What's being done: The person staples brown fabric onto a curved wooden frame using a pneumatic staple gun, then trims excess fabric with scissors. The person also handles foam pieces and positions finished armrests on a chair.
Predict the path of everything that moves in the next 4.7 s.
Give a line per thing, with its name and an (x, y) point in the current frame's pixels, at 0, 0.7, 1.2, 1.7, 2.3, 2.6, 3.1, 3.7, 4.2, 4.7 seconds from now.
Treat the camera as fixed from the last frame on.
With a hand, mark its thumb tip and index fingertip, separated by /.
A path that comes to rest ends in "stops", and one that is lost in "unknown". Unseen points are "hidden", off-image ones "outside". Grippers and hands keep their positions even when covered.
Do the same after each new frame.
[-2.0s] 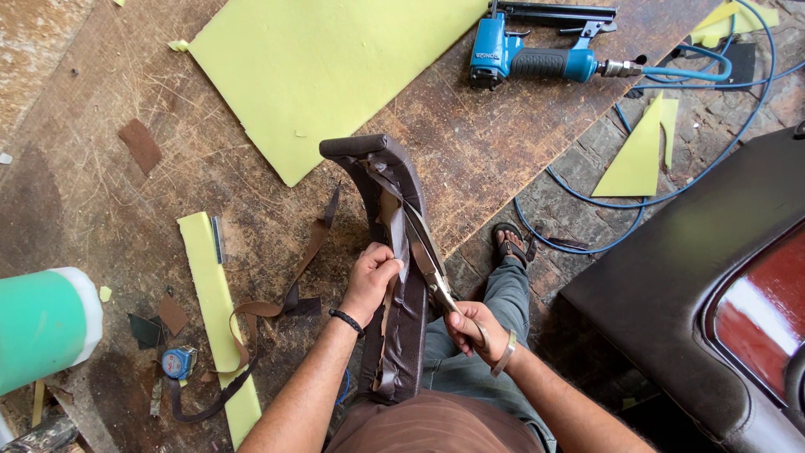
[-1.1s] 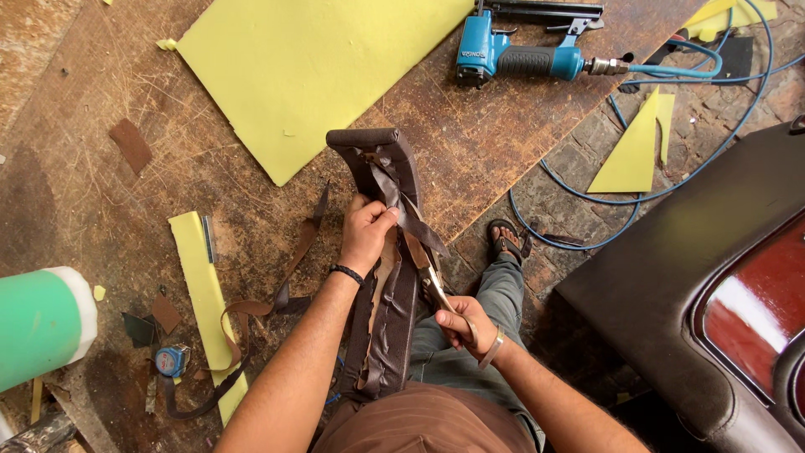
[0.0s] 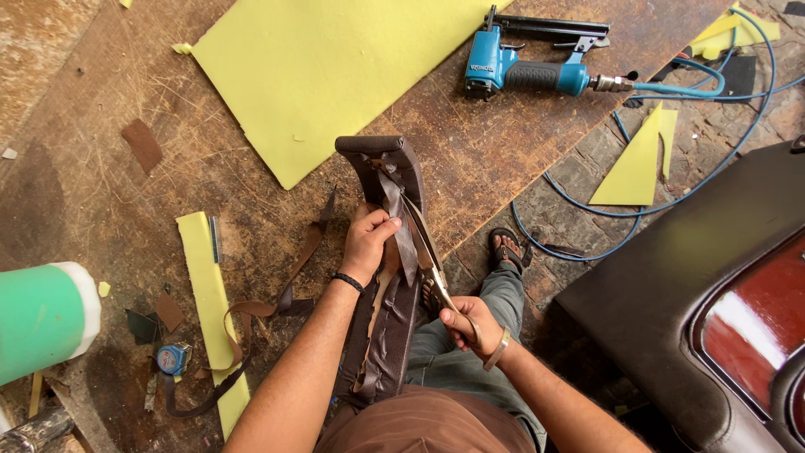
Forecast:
curved brown upholstered panel: (394, 262) (394, 234) (390, 212) (357, 188) (354, 185) (357, 187) (373, 189) (369, 197) stops
large metal scissors: (434, 274) (488, 279) (481, 310) (471, 335) (508, 402) (483, 366) (464, 348) (453, 329) (437, 327) (440, 329)
short brown fabric strip: (401, 229) (255, 242) stops
left hand: (398, 220)/(392, 232) (339, 262)/(321, 244) (427, 268)/(408, 257) (426, 314)/(428, 287) (439, 294)/(432, 287) (438, 300)/(432, 292) (429, 317)/(423, 312) (415, 312)/(413, 318) (410, 322)/(404, 334) (405, 327)/(395, 334)
right hand: (441, 309)/(450, 325) (499, 322)/(519, 349) (489, 344)/(509, 374) (485, 375)/(503, 407) (546, 437)/outside (527, 382)/(505, 418) (488, 387)/(502, 411) (484, 358)/(485, 387) (457, 359)/(470, 386) (469, 356)/(468, 386)

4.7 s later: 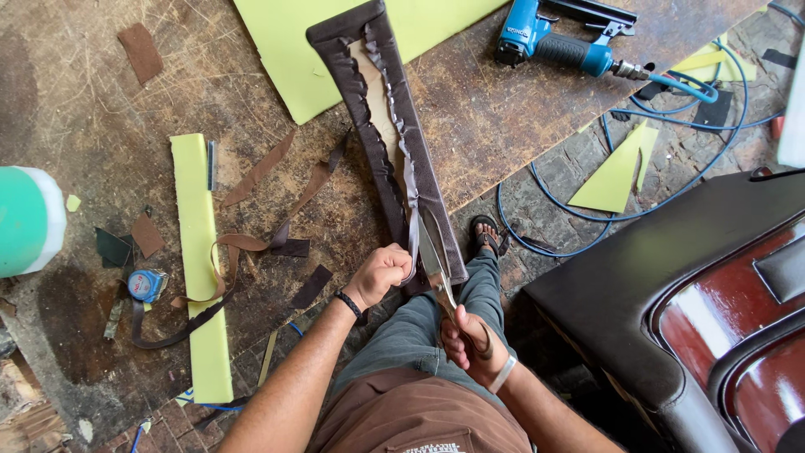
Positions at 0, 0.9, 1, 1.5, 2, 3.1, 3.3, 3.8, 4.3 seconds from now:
curved brown upholstered panel: (390, 145) (395, 154) (397, 155) (393, 159) (395, 163) (404, 163) (405, 168) stops
large metal scissors: (438, 279) (434, 275) (435, 275) (438, 260) (439, 252) (446, 230) (452, 220) (469, 207) (472, 212)
long brown fabric strip: (413, 239) (412, 218) (414, 217) (408, 211) (407, 208) (412, 203) (410, 201) (407, 191) (393, 182)
left hand: (403, 273)/(393, 279) (411, 195)/(399, 198) (415, 189)/(402, 192) (409, 195)/(403, 207) (411, 201)/(407, 207) (414, 203)/(405, 213) (413, 202)/(405, 208) (400, 204)/(395, 209) (385, 193)/(386, 203)
right hand: (464, 306)/(457, 336) (455, 299)/(452, 331) (456, 299)/(452, 332) (448, 284)/(458, 315) (462, 273)/(462, 300) (455, 252)/(468, 277) (465, 249)/(480, 271) (489, 233)/(513, 250) (489, 232)/(508, 259)

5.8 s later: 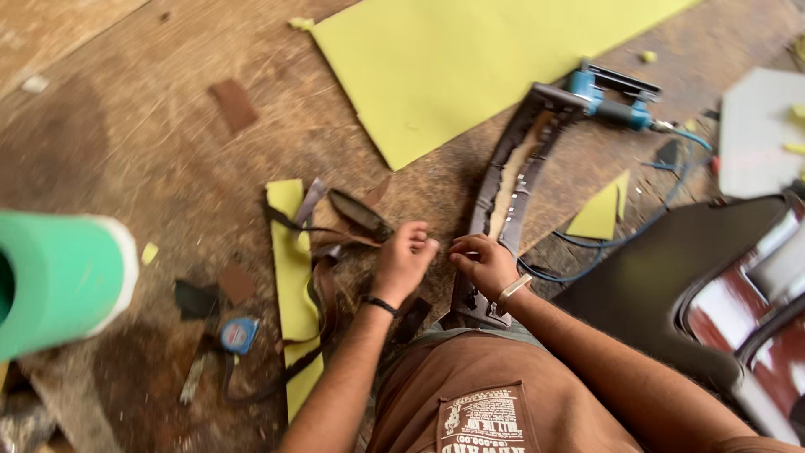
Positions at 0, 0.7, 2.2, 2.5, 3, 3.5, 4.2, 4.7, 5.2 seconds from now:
curved brown upholstered panel: (507, 195) (494, 202) outside outside outside outside outside outside outside
left hand: (434, 244)/(422, 228) (490, 239)/(459, 223) outside outside outside outside outside outside outside
right hand: (453, 259)/(454, 251) (512, 305)/(518, 290) outside outside outside outside outside outside outside

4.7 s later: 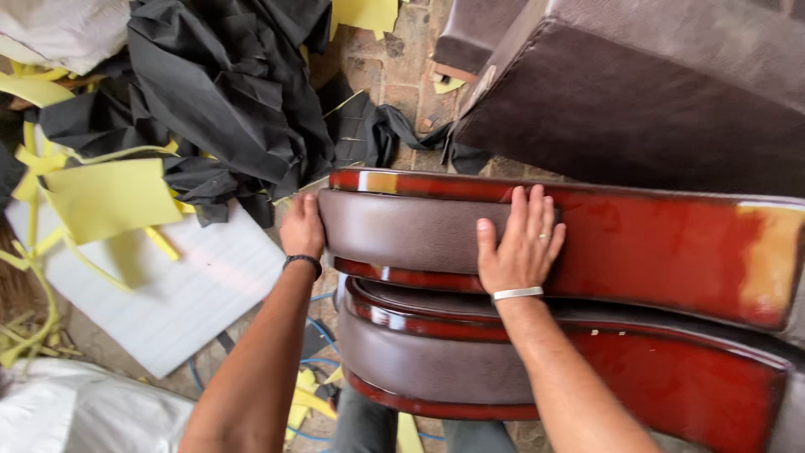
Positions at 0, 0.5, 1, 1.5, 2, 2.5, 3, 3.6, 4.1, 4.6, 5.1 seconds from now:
curved brown upholstered panel: (421, 234) (427, 234) (428, 236) (424, 232) (422, 242) (426, 239) (431, 237) (438, 236) (433, 231) (454, 233) (455, 222)
left hand: (313, 195)/(315, 198) (345, 186)/(328, 176) (349, 184)/(324, 172) (349, 183)/(322, 170) (325, 189)/(332, 195) (322, 191)/(330, 206) (320, 190)/(339, 196) (325, 187)/(328, 183) (321, 188)/(322, 194) (469, 226)/(432, 172) (445, 224)/(423, 176)
right hand: (487, 218)/(527, 185) (481, 216)/(516, 184) (465, 194)/(487, 171) (464, 196)/(487, 172) (462, 194)/(484, 170) (460, 190)/(485, 167) (517, 209)/(554, 180) (524, 204)/(553, 174) (516, 213)/(556, 179) (534, 241)/(552, 216) (547, 302)/(619, 239)

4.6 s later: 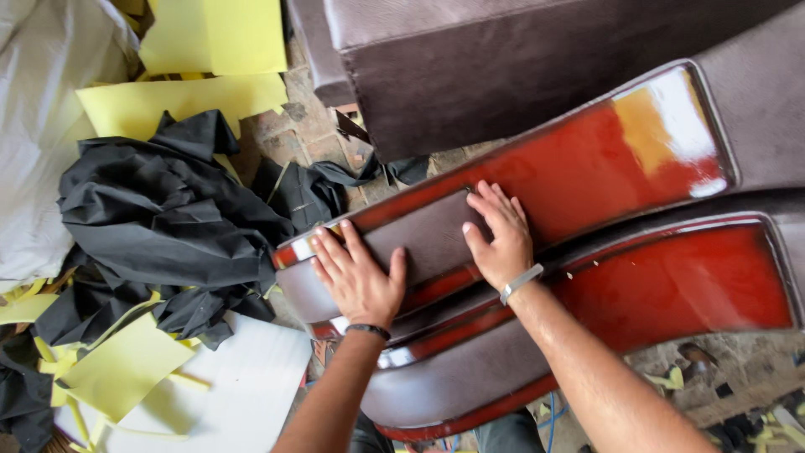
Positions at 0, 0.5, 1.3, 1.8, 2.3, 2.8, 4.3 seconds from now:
left hand: (399, 246)/(339, 218) (380, 254)/(337, 224) (350, 253)/(299, 237) (384, 215)/(358, 206) (385, 207)/(371, 203) (367, 206)/(366, 202) (403, 400)/(402, 374)
right hand: (467, 226)/(469, 196) (511, 273)/(544, 183) (508, 273)/(544, 188) (514, 274)/(543, 190) (466, 257)/(483, 188) (416, 252)/(424, 195) (545, 337)/(557, 305)

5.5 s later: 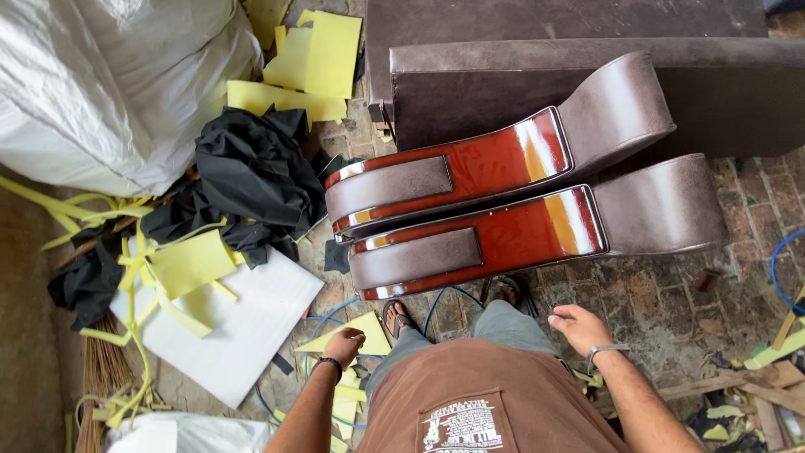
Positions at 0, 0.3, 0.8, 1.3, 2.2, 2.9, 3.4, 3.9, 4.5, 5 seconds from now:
glossy red and brown sofa armrest: (497, 164) (497, 164) (497, 164) (497, 164) (525, 161) (565, 158) (582, 152) (616, 162) hidden hidden
left hand: (365, 334)/(364, 333) (386, 347)/(383, 346) (482, 337)/(475, 336) (558, 250)/(547, 249) (723, 195)/(677, 177) (725, 194)/(678, 176) (702, 284)/(675, 296) outside outside outside
right hand: (550, 319)/(554, 310) (646, 247)/(647, 234) (688, 186)/(694, 176) (703, 163)/(682, 177) (650, 125)/(631, 132) (675, 115)/(659, 119) (661, 117)/(642, 127) (665, 167)/(636, 164) outside outside

